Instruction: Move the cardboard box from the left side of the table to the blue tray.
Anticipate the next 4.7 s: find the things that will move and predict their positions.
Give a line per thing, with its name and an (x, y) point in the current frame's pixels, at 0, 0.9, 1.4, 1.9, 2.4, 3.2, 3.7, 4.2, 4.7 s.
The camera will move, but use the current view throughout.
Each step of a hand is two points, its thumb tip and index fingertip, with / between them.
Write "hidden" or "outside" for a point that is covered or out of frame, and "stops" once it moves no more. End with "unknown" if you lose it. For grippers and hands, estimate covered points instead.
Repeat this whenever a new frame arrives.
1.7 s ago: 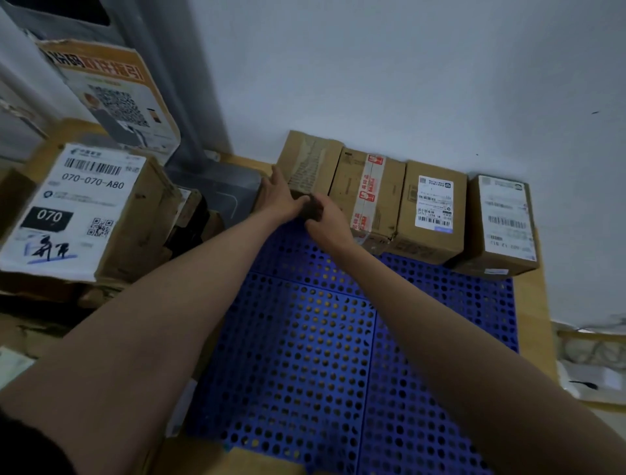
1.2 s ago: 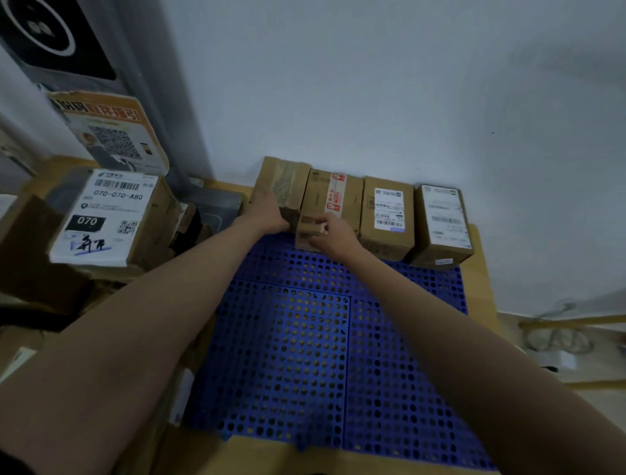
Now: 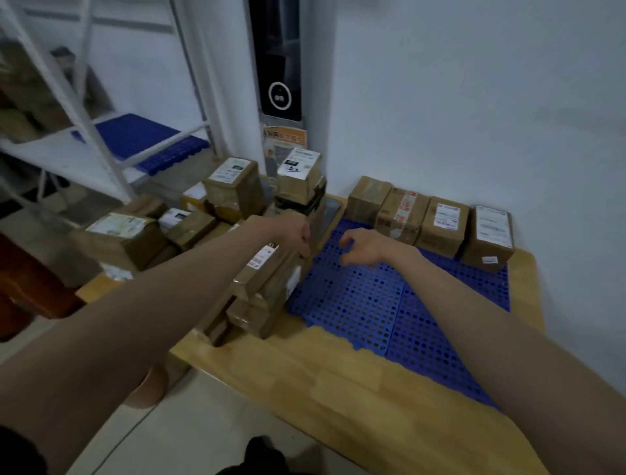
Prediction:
small box with yellowish label: (122, 240) (122, 240) (122, 240) (120, 234) (130, 225) (275, 283) (362, 342) (423, 332) (468, 309)
left hand: (311, 251)/(297, 245) (166, 215)/(172, 203) (104, 221)/(107, 203) (91, 247)/(103, 215) (99, 243)/(126, 203) (230, 303)/(269, 247) (322, 354)/(355, 300) (392, 338)/(413, 297) (450, 314)/(454, 278)
right hand: (339, 259)/(339, 243) (186, 229)/(192, 222) (144, 237)/(153, 228) (121, 249)/(157, 231) (119, 243)/(148, 224) (262, 322)/(309, 297) (354, 385)/(404, 364) (423, 365)/(463, 350) (484, 337)/(502, 322)

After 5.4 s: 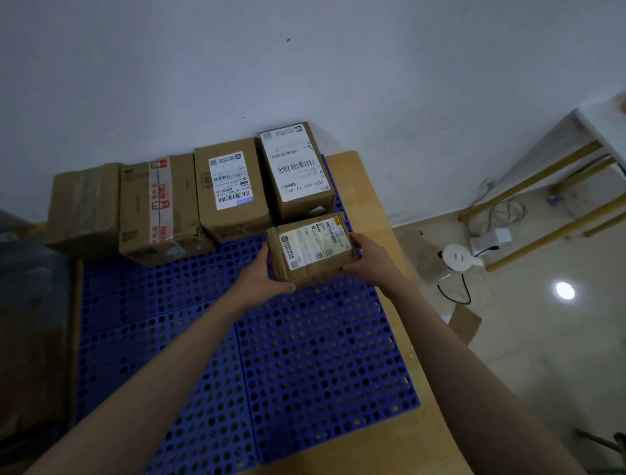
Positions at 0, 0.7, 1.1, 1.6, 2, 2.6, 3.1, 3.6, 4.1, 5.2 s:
left hand: (299, 283)/(265, 240) (268, 326)/(252, 274) (207, 457)/(204, 374) outside outside outside outside outside outside outside
right hand: (341, 268)/(346, 234) (336, 295)/(356, 250) (277, 417)/(291, 358) outside outside outside outside outside outside outside

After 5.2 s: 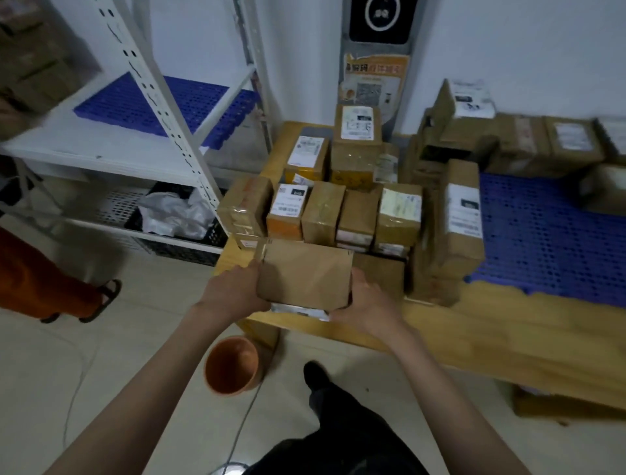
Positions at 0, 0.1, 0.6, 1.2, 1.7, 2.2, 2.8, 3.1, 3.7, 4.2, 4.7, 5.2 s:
plain-topped box with side label: (305, 279) (322, 293) (445, 343) (617, 383) outside (606, 261) (566, 197) (554, 182) (547, 180) stops
left hand: (270, 305)/(256, 264) (287, 319)/(277, 277) (408, 364)/(406, 324) (600, 412)/(575, 359) outside/(608, 330) (596, 272)/(573, 244) (567, 205)/(540, 189) (554, 188)/(529, 178) (540, 185)/(520, 176) (572, 191)/(551, 179) (598, 225)/(579, 205) (616, 281)/(582, 250)
right hand: (325, 313)/(344, 271) (344, 333)/(364, 290) (486, 416)/(508, 362) outside outside outside (614, 208)/(618, 196) (594, 190)/(602, 182) (586, 189)/(592, 182) (616, 196)/(607, 183) outside outside

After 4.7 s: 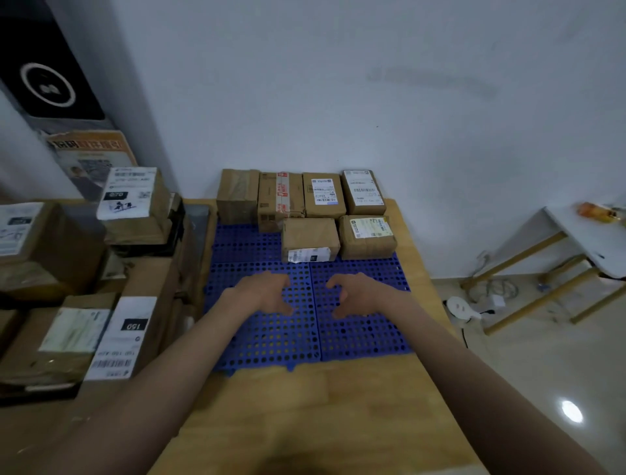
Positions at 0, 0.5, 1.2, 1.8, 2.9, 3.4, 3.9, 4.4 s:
wide box with folded white label: (39, 453) (39, 453) (39, 453) (39, 453) (28, 465) outside outside outside
left hand: (294, 309)/(290, 283) (267, 401)/(257, 357) outside outside outside outside outside outside
right hand: (332, 314)/(326, 284) (306, 386)/(293, 338) outside outside/(33, 474) outside/(100, 416) outside outside outside/(352, 473)

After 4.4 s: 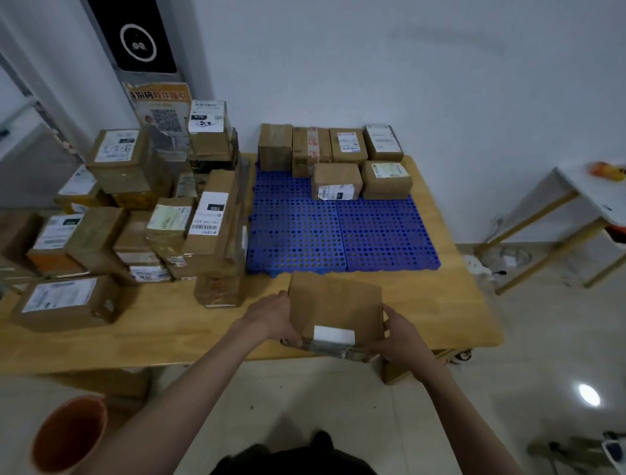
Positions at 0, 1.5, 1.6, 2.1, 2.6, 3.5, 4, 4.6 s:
wide box with folded white label: (335, 314) (286, 172) stops
left hand: (303, 344)/(286, 311) (268, 179)/(252, 163) (273, 181)/(254, 164) (282, 181)/(256, 162) (302, 198)/(293, 190) (256, 302)/(243, 291) (184, 279)/(167, 282) (187, 265)/(196, 234)
right hand: (365, 351)/(374, 309) (304, 176)/(310, 166) (307, 182)/(313, 168) (312, 185)/(318, 168) (332, 200)/(333, 192) (288, 284)/(290, 262) (223, 260)/(229, 241) (188, 245)/(198, 222)

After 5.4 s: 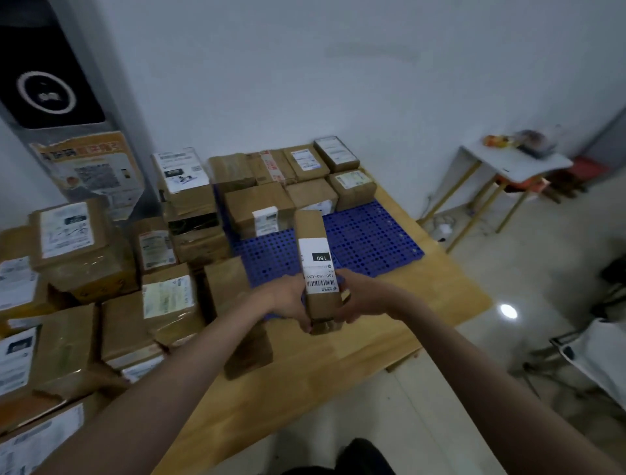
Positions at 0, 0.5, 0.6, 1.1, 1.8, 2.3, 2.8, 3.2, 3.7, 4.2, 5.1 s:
long narrow box labelled 150: (318, 267) (376, 243) (384, 236) (387, 221) stops
long brown box with taped end: (230, 286) (230, 286) (230, 286) (230, 286) (230, 286) (230, 286) (230, 286) (230, 300) (228, 297) (264, 262) (351, 255)
left hand: (313, 330)/(319, 280) (387, 281)/(382, 248) (398, 270)/(389, 239) (406, 245)/(392, 226) (399, 244)/(385, 233) (338, 238)/(323, 227) (279, 293)/(261, 284) (241, 344)/(208, 322) (242, 330)/(209, 303) (281, 278)/(254, 259) (359, 267)/(344, 252)
right hand: (328, 317)/(316, 286) (406, 272)/(391, 245) (413, 261)/(398, 237) (419, 235)/(402, 215) (420, 239)/(405, 221) (359, 222)/(346, 211) (302, 277)/(284, 261) (263, 330)/(253, 296) (250, 323)/(239, 289) (290, 281)/(275, 252) (370, 269)/(365, 243)

